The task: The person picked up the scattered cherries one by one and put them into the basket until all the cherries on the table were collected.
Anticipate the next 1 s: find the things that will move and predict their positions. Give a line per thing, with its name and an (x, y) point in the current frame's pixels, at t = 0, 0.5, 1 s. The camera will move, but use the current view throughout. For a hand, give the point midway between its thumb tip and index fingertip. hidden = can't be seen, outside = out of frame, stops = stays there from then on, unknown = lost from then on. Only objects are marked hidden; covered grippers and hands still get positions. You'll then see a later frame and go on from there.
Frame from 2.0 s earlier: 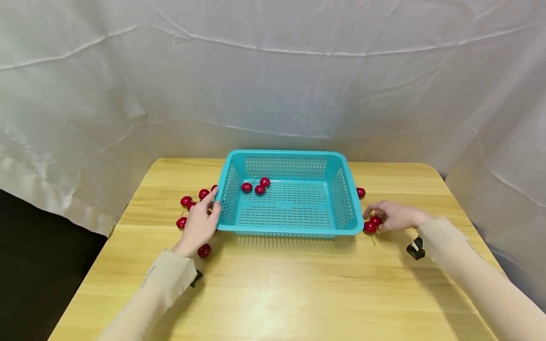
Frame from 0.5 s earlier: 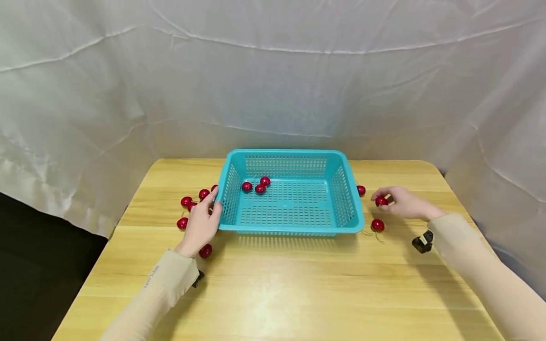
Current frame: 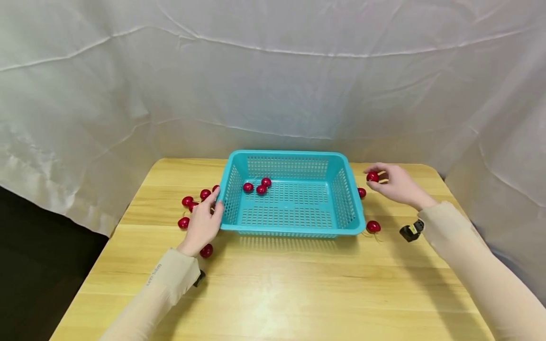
red cherry: (373, 177) (350, 160) (320, 155)
right hand: (367, 179) (345, 162) (317, 158)

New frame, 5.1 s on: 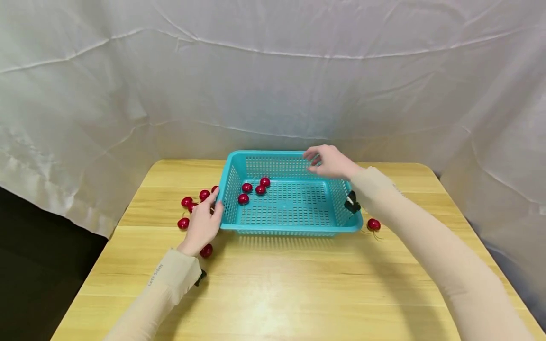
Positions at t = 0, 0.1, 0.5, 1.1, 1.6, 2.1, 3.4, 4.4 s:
red cherry: (374, 224) (374, 224) (374, 224) (374, 224) (374, 224) (374, 224) (376, 222) (380, 214)

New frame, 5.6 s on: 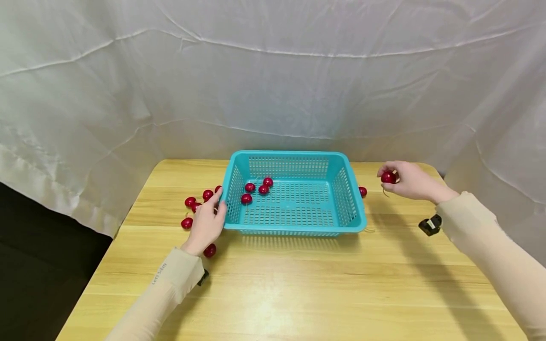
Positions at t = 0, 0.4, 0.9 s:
red cherry: (388, 177) (377, 164) (347, 154)
right hand: (381, 182) (371, 168) (344, 159)

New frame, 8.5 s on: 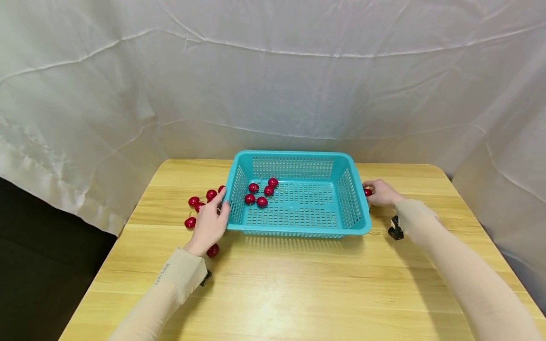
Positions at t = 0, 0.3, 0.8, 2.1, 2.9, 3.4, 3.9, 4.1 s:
red cherry: (369, 191) (369, 192) (371, 195) (379, 190) (387, 173) (390, 159) (372, 150) (360, 149)
right hand: (364, 196) (366, 198) (367, 202) (374, 198) (380, 179) (381, 166) (364, 156) (355, 156)

